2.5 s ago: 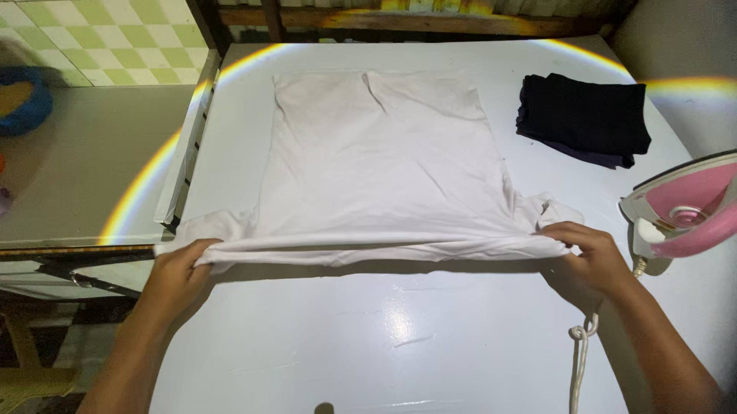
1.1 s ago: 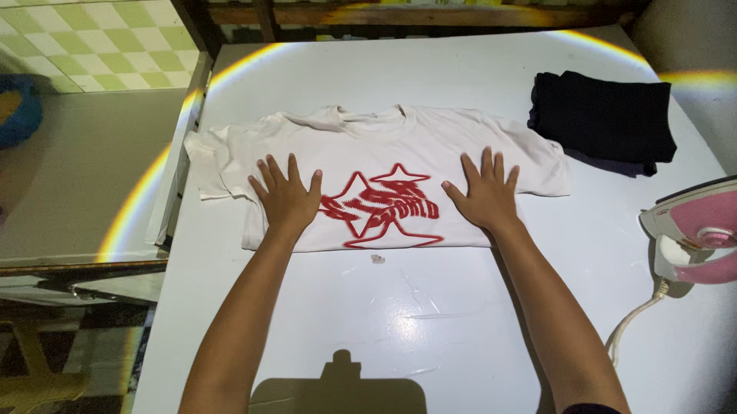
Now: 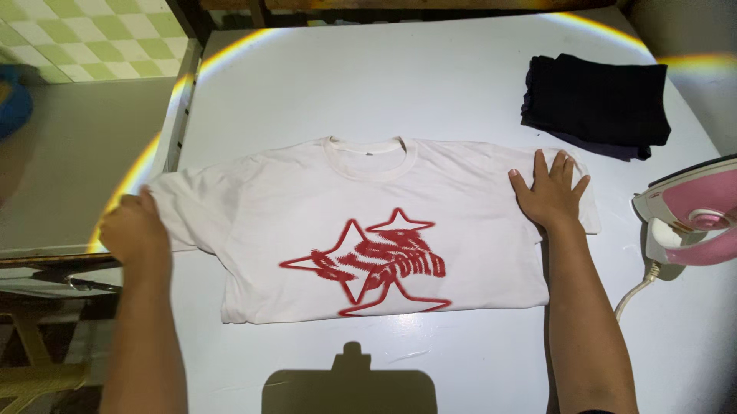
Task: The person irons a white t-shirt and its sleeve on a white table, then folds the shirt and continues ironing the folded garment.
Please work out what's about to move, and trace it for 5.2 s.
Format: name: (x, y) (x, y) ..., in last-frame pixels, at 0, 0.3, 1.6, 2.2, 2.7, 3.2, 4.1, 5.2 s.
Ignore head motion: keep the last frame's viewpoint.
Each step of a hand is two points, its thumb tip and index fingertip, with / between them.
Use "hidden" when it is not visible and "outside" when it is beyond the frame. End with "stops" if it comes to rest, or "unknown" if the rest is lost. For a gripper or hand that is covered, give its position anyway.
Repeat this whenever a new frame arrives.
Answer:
pink and white iron: (691, 215) (691, 215) (691, 215) (626, 179) (583, 155) (432, 242) (421, 233) (425, 248)
left hand: (147, 193)/(140, 220) (135, 186)/(114, 209) (372, 215)/(359, 186) (383, 220)/(369, 189) (371, 212)/(361, 182) (374, 212)/(365, 182) (383, 218)/(372, 183) (378, 217)/(375, 189)

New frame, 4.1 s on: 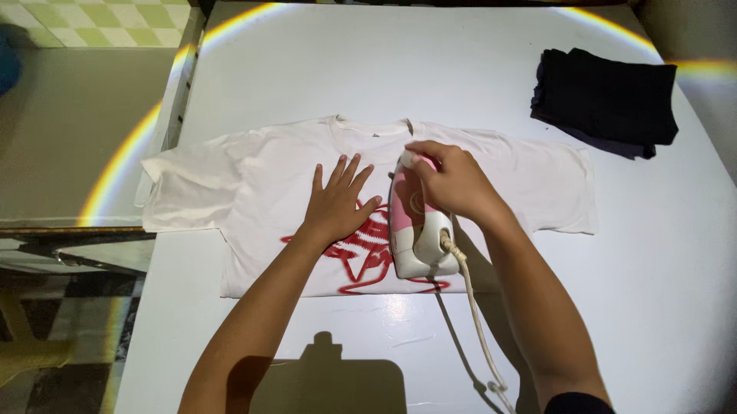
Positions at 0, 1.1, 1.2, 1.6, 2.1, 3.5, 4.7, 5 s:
pink and white iron: (419, 216) (423, 231) (424, 233) (420, 214) (418, 208) (429, 229) (434, 227) (429, 201)
right hand: (413, 160)/(409, 149) (425, 195)/(414, 169) (424, 199)/(410, 176) (418, 193)/(415, 170) (419, 182)/(411, 161) (436, 203)/(417, 184) (437, 202)/(431, 178) (424, 184)/(419, 153)

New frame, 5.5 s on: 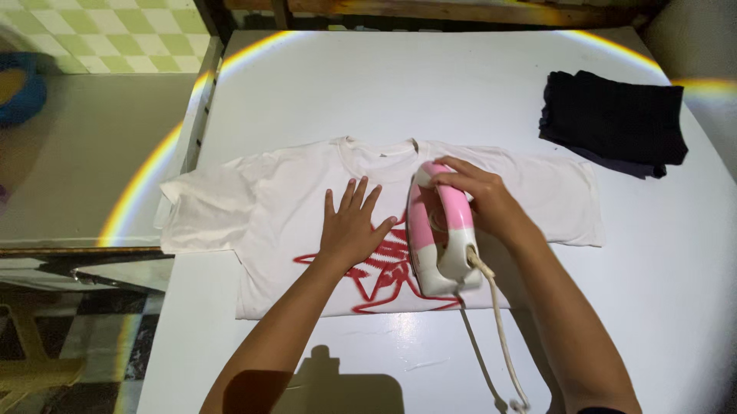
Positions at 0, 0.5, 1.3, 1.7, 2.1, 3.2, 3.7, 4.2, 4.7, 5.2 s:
pink and white iron: (442, 230) (445, 243) (436, 218) (438, 228) (447, 244) (458, 243) (458, 241) (457, 234) stops
right hand: (442, 208)/(433, 180) (441, 219)/(432, 195) (430, 198)/(427, 168) (436, 205)/(428, 177) (444, 223)/(431, 194) (467, 218)/(447, 192) (461, 212)/(446, 184) (459, 212)/(448, 182) (466, 213)/(453, 186) (462, 204)/(454, 182)

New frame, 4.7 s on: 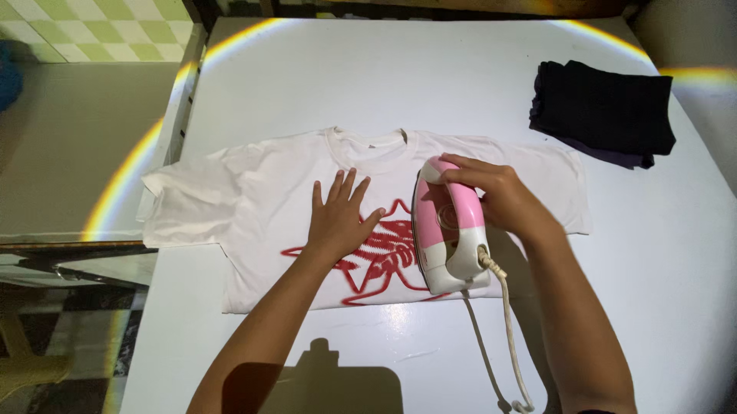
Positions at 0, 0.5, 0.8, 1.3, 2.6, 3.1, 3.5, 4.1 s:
pink and white iron: (450, 227) (451, 226) (460, 250) (460, 248) (468, 227) (475, 230) (487, 255) (487, 248)
left hand: (383, 211)/(365, 178) (381, 209)/(364, 175) (381, 209)/(364, 175) (397, 222)/(384, 189) (399, 230)/(388, 192) (399, 230)/(387, 192) (398, 233)/(388, 194) (404, 234)/(390, 200)
right hand: (454, 204)/(442, 176) (450, 195)/(442, 173) (466, 213)/(447, 196) (446, 207)/(444, 182) (465, 168)/(469, 167) (470, 170)/(476, 171) (484, 191)/(492, 199) (478, 217)/(485, 176)

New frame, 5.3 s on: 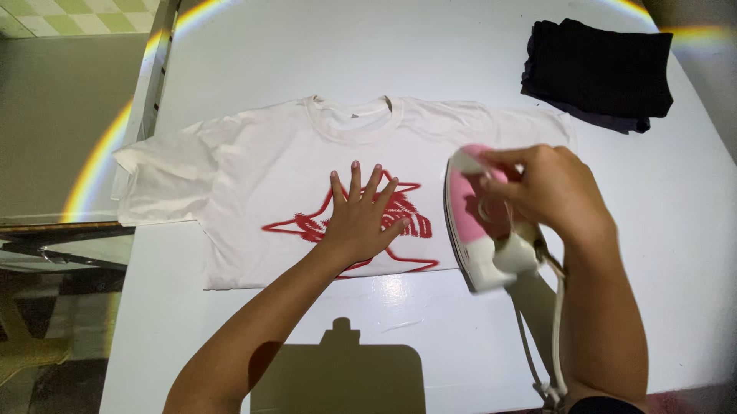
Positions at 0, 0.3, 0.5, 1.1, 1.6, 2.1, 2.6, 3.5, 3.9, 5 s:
white t-shirt with red star print: (356, 187) (356, 187) (356, 187) (356, 187) (356, 187) (356, 187) (356, 187) (361, 196) (366, 218) (362, 221)
pink and white iron: (487, 219) (485, 198) (497, 219) (508, 221) (509, 192) (492, 177) (452, 198) (433, 174) (439, 203) (429, 166)
left hand: (405, 222)/(394, 180) (405, 224)/(389, 179) (406, 224)/(386, 176) (405, 223)/(386, 176) (405, 223)/(386, 177) (405, 221)/(385, 175) (371, 194)/(357, 160) (384, 210)/(381, 180) (394, 243)/(374, 203) (372, 156)/(359, 127)
right hand: (488, 185)/(486, 158) (486, 164)/(491, 142) (502, 189)/(500, 164) (512, 189)/(517, 166) (512, 158)/(517, 137) (495, 135)/(509, 104) (460, 153)/(460, 135) (429, 132)/(425, 120) (432, 169)/(431, 147) (420, 133)/(422, 116)

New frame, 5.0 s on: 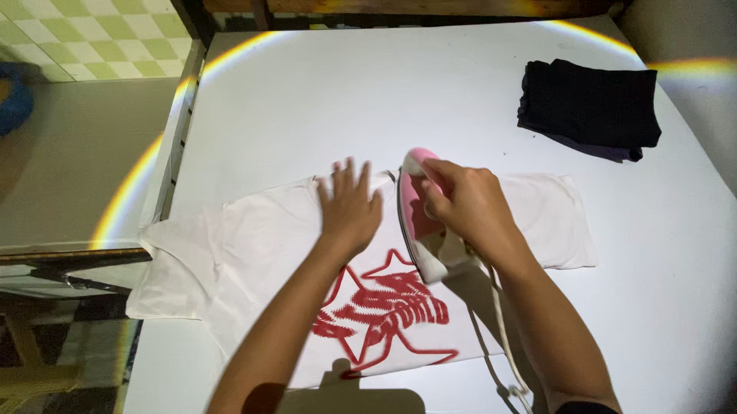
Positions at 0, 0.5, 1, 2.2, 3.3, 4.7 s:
pink and white iron: (433, 216) (438, 223) (441, 218) (455, 202) (475, 207) (509, 236)
left hand: (374, 194)/(359, 163) (388, 189)/(379, 168) (393, 188)/(397, 171) (401, 193)/(408, 173) (414, 199)/(397, 171) (412, 199)/(398, 172)
right hand: (424, 184)/(426, 163) (429, 185)/(434, 168) (433, 182)/(439, 164) (454, 166)/(459, 149) (475, 167)/(483, 154) (507, 203)/(518, 186)

